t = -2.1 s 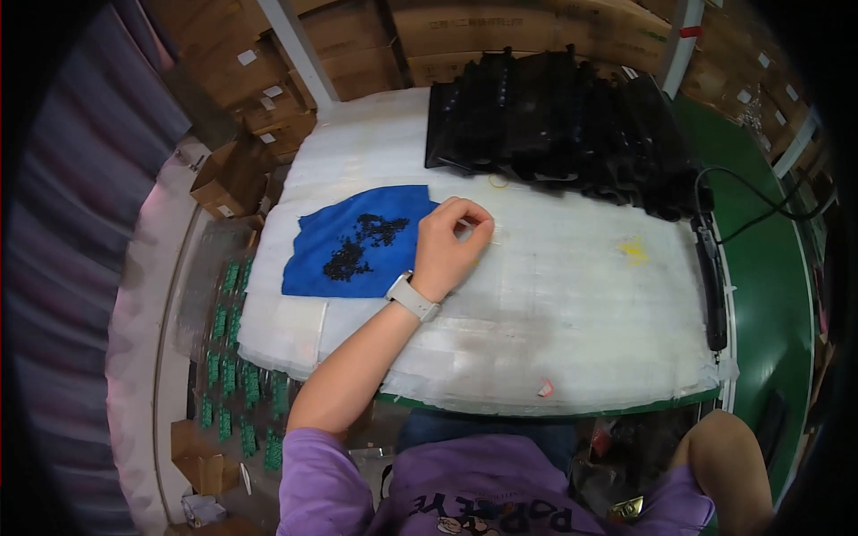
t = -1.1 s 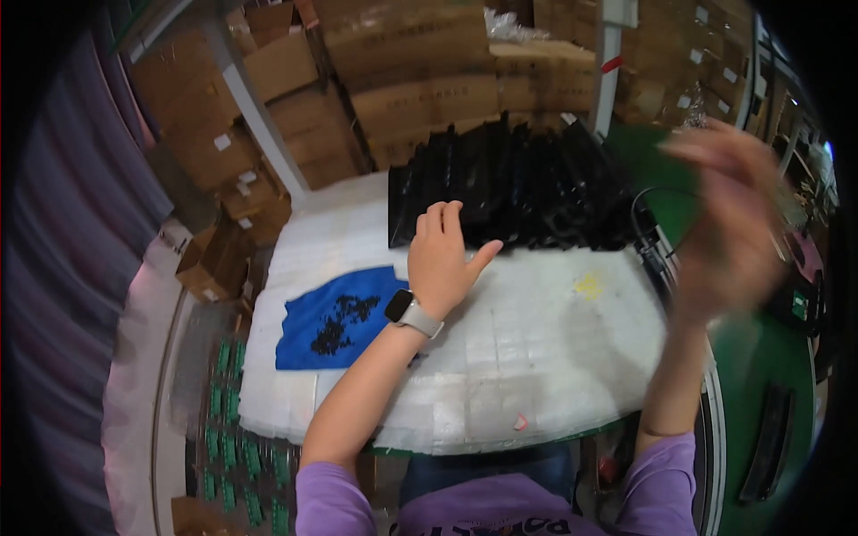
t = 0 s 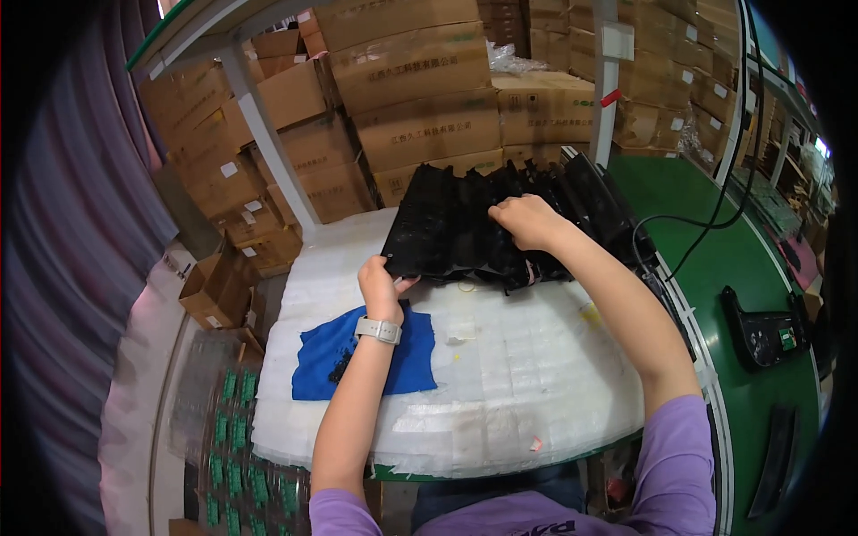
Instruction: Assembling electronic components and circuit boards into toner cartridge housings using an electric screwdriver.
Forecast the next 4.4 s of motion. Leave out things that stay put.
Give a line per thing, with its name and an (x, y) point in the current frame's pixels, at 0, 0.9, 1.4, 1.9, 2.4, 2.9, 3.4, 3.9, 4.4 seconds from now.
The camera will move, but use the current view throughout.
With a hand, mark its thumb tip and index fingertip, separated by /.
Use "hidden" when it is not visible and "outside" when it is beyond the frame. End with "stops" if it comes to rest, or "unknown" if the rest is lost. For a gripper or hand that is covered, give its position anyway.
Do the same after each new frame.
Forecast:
black plastic housing: (417, 221) (360, 262) (369, 263) (368, 259) (364, 252) (370, 262) (373, 260) (383, 259) (375, 264)
black plastic housing: (480, 230) (487, 306) (485, 306) (548, 420) (548, 422) (548, 422) (552, 378) (534, 368) (534, 368)
black plastic housing: hidden (516, 321) (516, 321) (516, 321) (494, 307) (556, 356) (554, 326) stops
left hand: (381, 254)/(395, 254) (325, 295)/(339, 292) (330, 295)/(345, 292) (325, 297)/(341, 292) (320, 295)/(336, 288) (327, 297)/(344, 291) (332, 297)/(346, 291) (317, 301)/(334, 288) (312, 300)/(332, 289)
right hand: (520, 230)/(504, 219) (532, 238)/(513, 236) (542, 284)/(539, 276) (601, 426)/(606, 419) (531, 306)/(520, 297) (570, 390)/(559, 374) (555, 407)/(538, 365) (465, 232)/(466, 216) (465, 214)/(471, 207)

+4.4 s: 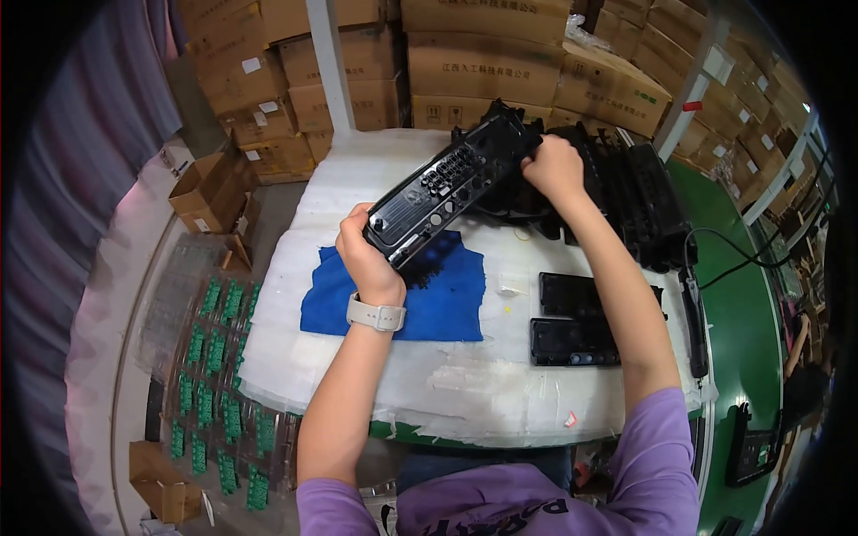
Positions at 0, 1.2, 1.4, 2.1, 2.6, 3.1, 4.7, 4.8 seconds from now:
black plastic housing: (449, 185) (530, 252) (530, 249) (549, 277) (549, 288) (548, 290) stops
dark rubber button strip: hidden (553, 288) (558, 291) (563, 304) (568, 305) (577, 304) (563, 308) (563, 310)
left hand: (354, 213)/(381, 204) (432, 246)/(466, 251) (433, 246)/(465, 252) (466, 263)/(490, 278) stops
right hand: (532, 161)/(539, 156) (578, 286)/(592, 281) (580, 287)/(591, 279) (566, 296)/(570, 289) (572, 298)/(588, 265) (589, 311)/(598, 288) (593, 335)/(591, 313) (592, 340)/(588, 317)

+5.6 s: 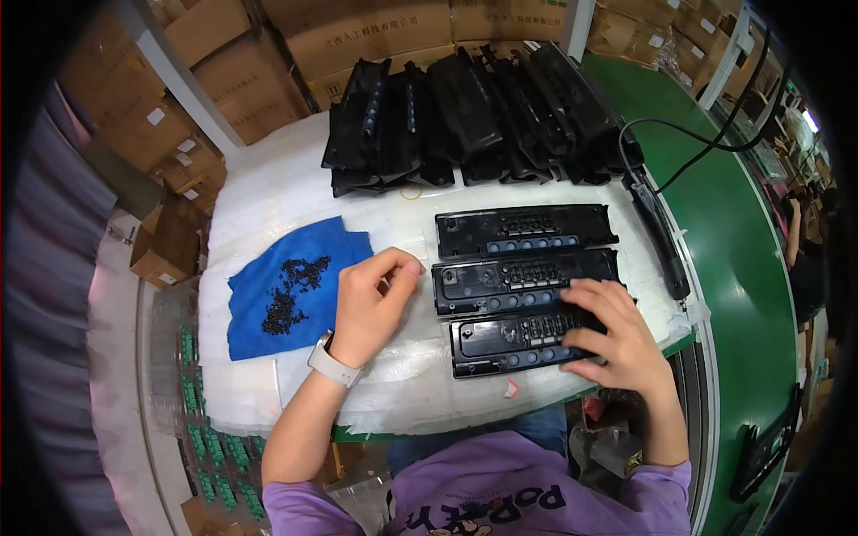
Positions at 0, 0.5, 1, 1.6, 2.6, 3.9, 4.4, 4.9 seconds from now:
black plastic housing: (530, 338) (521, 306) (528, 309) (543, 299) stops
black plastic housing: (361, 110) (361, 103) (413, 93) (531, 390) (567, 330) stops
dark rubber button strip: (547, 354) (538, 322) (545, 323) (554, 319) stops
left hand: (418, 270)/(417, 277) (431, 134)/(409, 131) (411, 132)/(399, 140) (458, 429)/(467, 422) (288, 454)/(270, 450) (254, 503)/(249, 505) (244, 490)/(240, 491) (235, 491)/(228, 489)
right hand: (575, 370)/(578, 341) (563, 329)/(559, 274) (577, 332)/(580, 284) unknown

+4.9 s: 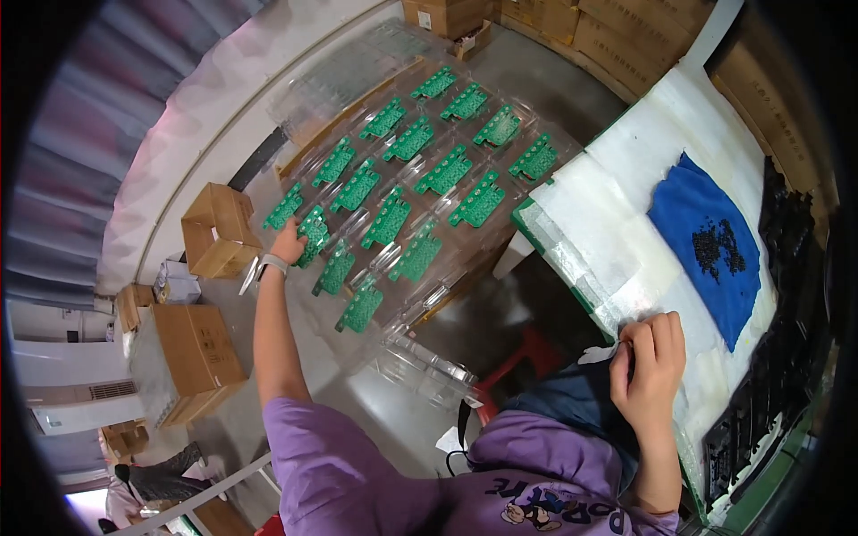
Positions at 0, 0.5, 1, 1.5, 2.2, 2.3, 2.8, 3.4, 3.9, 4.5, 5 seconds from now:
green circuit board: hidden hidden hidden hidden (744, 459) (757, 451) (805, 395) (774, 378) (773, 373) (772, 374) (782, 381)
green circuit board: (311, 230) (285, 218) (290, 200) (299, 170) (735, 463) (743, 459) (783, 346) (777, 323) (777, 324) (778, 330) (779, 342)
left hand: (304, 235)/(296, 225) (278, 221)/(270, 217) (305, 167)/(299, 159) (298, 172)/(300, 167) (728, 478)/(746, 447) (737, 471)/(754, 441) (791, 338)/(786, 342) (782, 319)/(776, 320) (780, 322)/(777, 320) (782, 326)/(778, 324) (785, 331)/(780, 331)
right hand: (626, 348)/(630, 338) (620, 347)/(628, 328) (593, 335)/(611, 317) (610, 326)/(622, 322) (723, 489)/(723, 482) (739, 480)/(734, 474) unknown

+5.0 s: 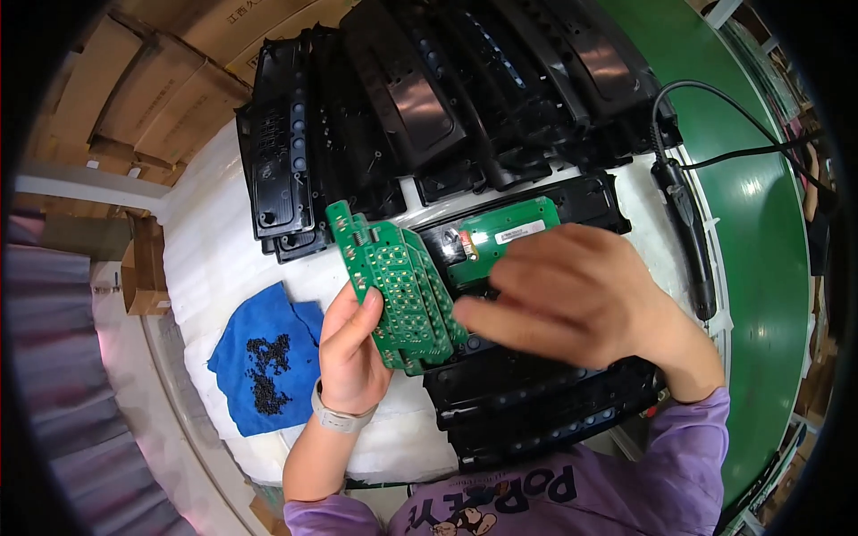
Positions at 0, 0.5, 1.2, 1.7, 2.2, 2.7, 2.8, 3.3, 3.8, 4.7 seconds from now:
green circuit board: hidden (490, 343) (512, 323) (513, 315) stops
green circuit board: hidden hidden hidden hidden (417, 364) (511, 438) (515, 423) (546, 381) (542, 372) (544, 364)
green circuit board: (393, 288) (422, 312) (388, 321) (391, 314) (393, 331) (396, 358) (386, 364) (448, 397) (450, 390) (577, 442)
left hand: (364, 291)/(389, 258) (396, 305)/(437, 277) (349, 318)/(404, 313) (352, 317)/(405, 291) (368, 308)/(405, 272) (367, 305)/(393, 344) (367, 311)/(391, 347) (419, 341)/(456, 379) (416, 335)/(452, 372) (537, 492)/(596, 432)
right hand: (510, 310)/(491, 288) (535, 358)/(533, 364) (537, 313)/(517, 296) (550, 302)/(554, 268) (453, 379)/(449, 372) (560, 450)/(551, 450) (576, 416)/(560, 408) (567, 371)/(557, 359) (563, 371)/(566, 340) (592, 423)/(584, 414)

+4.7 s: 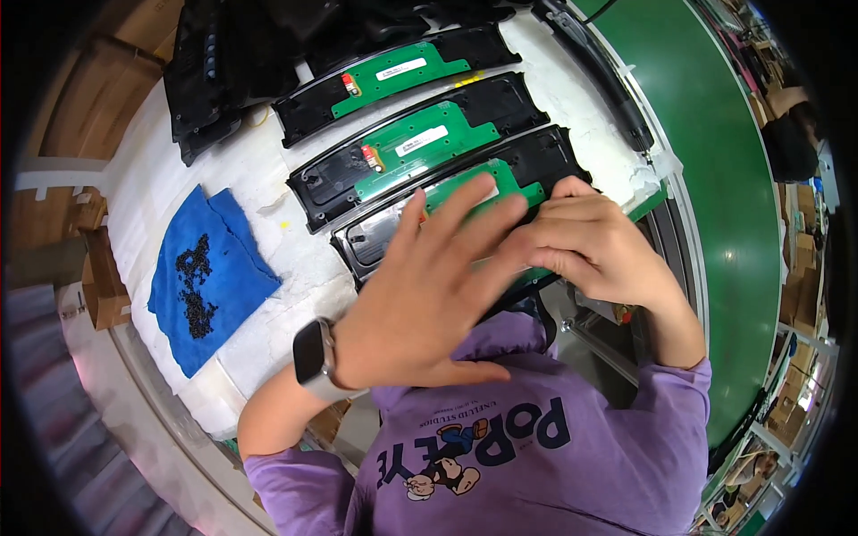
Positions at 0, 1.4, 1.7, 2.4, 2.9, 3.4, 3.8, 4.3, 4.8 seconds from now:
black plastic housing: hidden (503, 260) (495, 254) (492, 229) (488, 261) (477, 269) stops
green circuit board: (523, 275) (509, 262) (505, 253) (504, 257) (504, 261) (491, 270) stops
black electric screwdriver: (601, 74) (601, 74) (601, 74) (601, 74) (601, 74) (601, 74) (590, 63) (686, 20) hidden
pinch of small black screws: hidden hidden hidden hidden hidden (195, 274) (183, 269) (181, 253) (343, 85)
left hand: (498, 366)/(537, 245) (473, 317)/(489, 276) (474, 309)/(486, 270) (523, 268)/(519, 258) (472, 304)/(466, 283) (204, 270)/(191, 271) (179, 267)/(177, 263) (173, 252)/(180, 247) (332, 85)/(341, 104)
right hand: (538, 258)/(521, 240) (551, 281)/(548, 266) (547, 278)/(542, 256) (552, 246)/(564, 229) (522, 280)/(533, 268) (546, 258)/(561, 237) (578, 61)/(591, 41) (680, 24)/outside unknown

